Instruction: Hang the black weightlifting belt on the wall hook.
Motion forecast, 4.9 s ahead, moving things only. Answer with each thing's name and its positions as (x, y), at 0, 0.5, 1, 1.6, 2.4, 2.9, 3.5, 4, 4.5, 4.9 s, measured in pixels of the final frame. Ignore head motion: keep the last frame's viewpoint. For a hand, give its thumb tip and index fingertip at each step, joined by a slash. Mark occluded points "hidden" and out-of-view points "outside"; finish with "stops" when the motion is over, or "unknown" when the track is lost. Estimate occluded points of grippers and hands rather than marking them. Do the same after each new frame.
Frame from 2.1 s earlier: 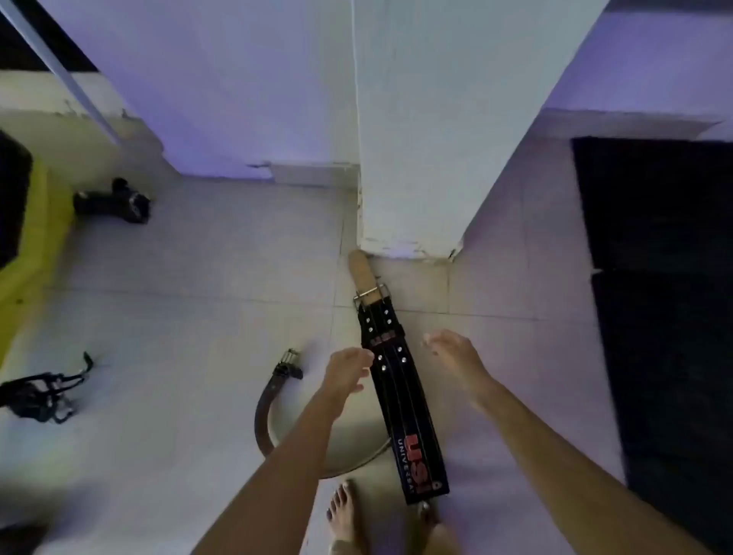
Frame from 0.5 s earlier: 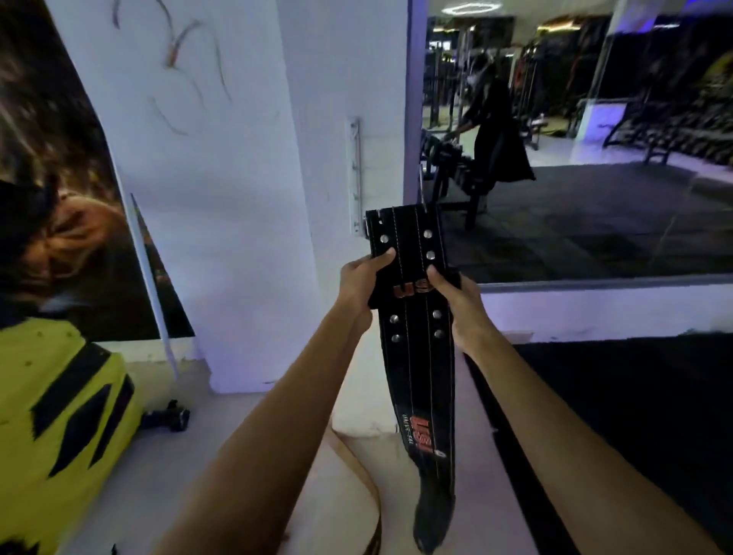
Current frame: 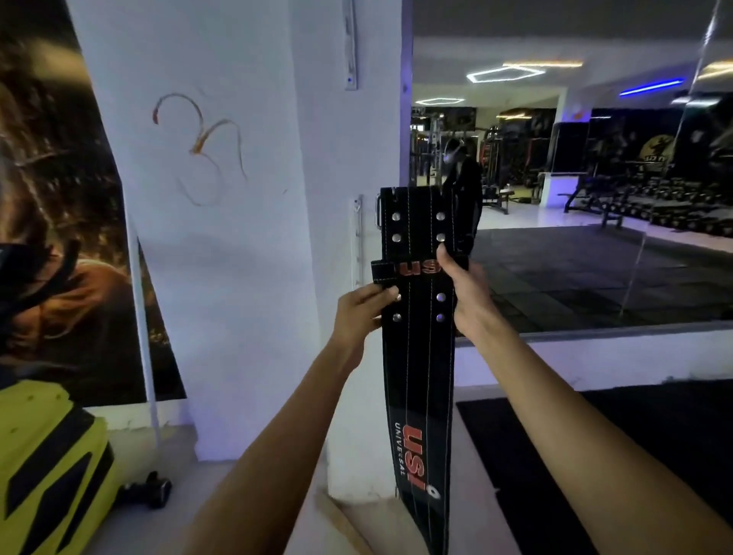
wide black USI weightlifting belt: (418, 395) (388, 382) (384, 370) (399, 371) (410, 389) (420, 399) (409, 386) (409, 438) (409, 467) (437, 463)
left hand: (397, 290)/(403, 294) (379, 351)/(384, 340) (372, 263)/(368, 258) (386, 242)/(383, 237) (409, 334)/(412, 323) (414, 272)/(412, 268) (402, 257)/(400, 255) (417, 288)/(416, 278) (383, 256)/(397, 252) (396, 269)/(412, 285)
right hand: (435, 244)/(431, 257) (411, 236)/(411, 239) (389, 280)/(391, 267) (418, 392)/(413, 385) (442, 249)/(442, 251) (442, 267)/(437, 263) (424, 386)/(426, 380) (432, 269)/(426, 277) (443, 248)/(422, 255) (449, 247)/(436, 251)

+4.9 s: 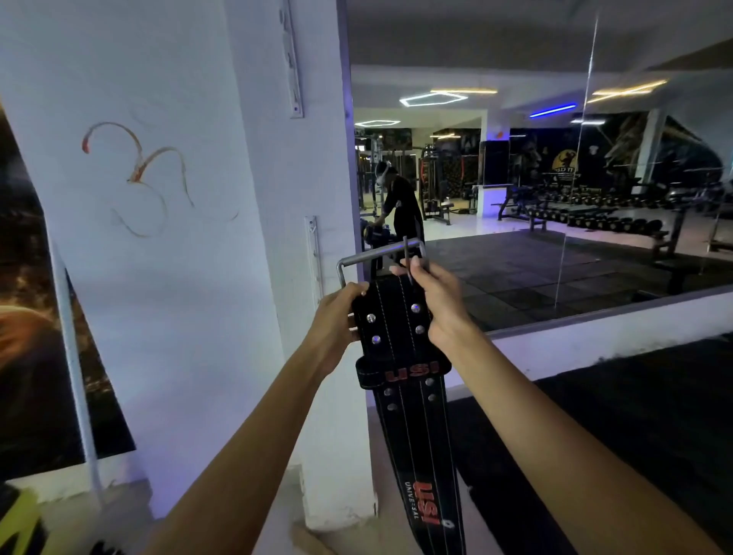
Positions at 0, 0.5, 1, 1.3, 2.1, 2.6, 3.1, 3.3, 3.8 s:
wide black USI weightlifting belt: (421, 452) (403, 415) (359, 278) (327, 225) (303, 182) (309, 186) (314, 209) (314, 217) (311, 222)
left hand: (363, 283)/(379, 296) (349, 262)/(362, 285) (304, 128)/(319, 150) (270, 71)/(280, 92) (282, 75)/(288, 81) (285, 72)/(280, 77) (295, 169)/(301, 167) (305, 232)/(310, 231) (304, 262)/(307, 261)
right hand: (408, 259)/(398, 263) (395, 268)/(389, 271) (363, 130)/(353, 155) (328, 71)/(324, 92) (308, 79)/(307, 80) (298, 63)/(306, 77) (319, 171)/(316, 167) (326, 235)/(324, 237) (325, 264)/(322, 271)

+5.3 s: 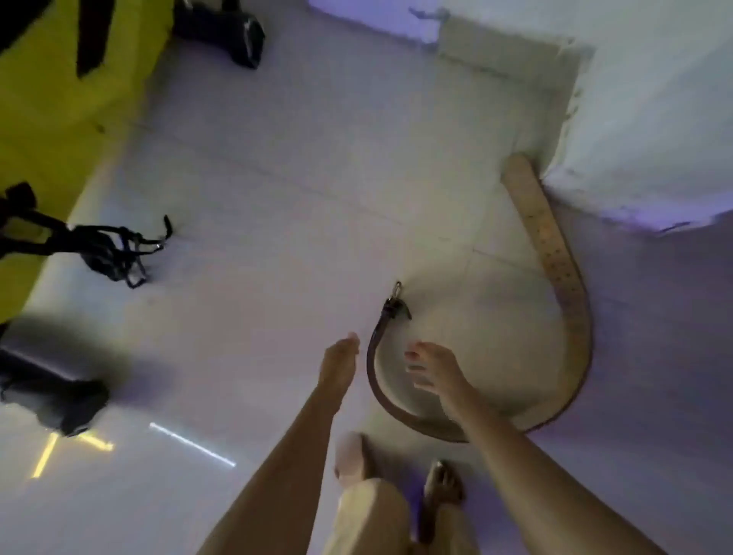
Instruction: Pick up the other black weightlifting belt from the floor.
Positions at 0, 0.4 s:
black Rishi Fitness weightlifting belt: (538, 414) (496, 431)
left hand: (357, 334)/(369, 348) (365, 348)/(377, 348)
right hand: (411, 343)/(406, 352) (380, 340)/(375, 347)

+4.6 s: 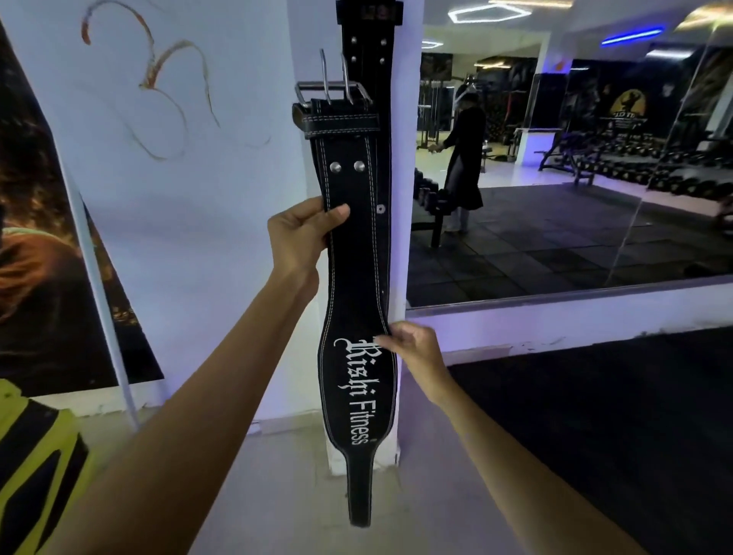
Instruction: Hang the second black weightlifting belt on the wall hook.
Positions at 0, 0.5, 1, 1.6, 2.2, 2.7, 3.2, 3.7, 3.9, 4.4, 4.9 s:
black Rishi Fitness weightlifting belt: (357, 360) (359, 426) (357, 418) (372, 392) (359, 393) (345, 271) (356, 71) (372, 46) (375, 43) (367, 69) (367, 107)
left hand: (348, 214)/(350, 207) (356, 252)/(357, 240) (331, 229)/(348, 224) (346, 172)/(369, 201) (335, 180)/(360, 201) (299, 34)/(326, 92) outside outside outside outside outside
right hand: (375, 345)/(377, 341) (374, 197)/(356, 220) (359, 208)/(353, 222) (381, 170)/(369, 198) (370, 191)/(380, 177) (365, 29)/(361, 90) outside outside outside outside outside

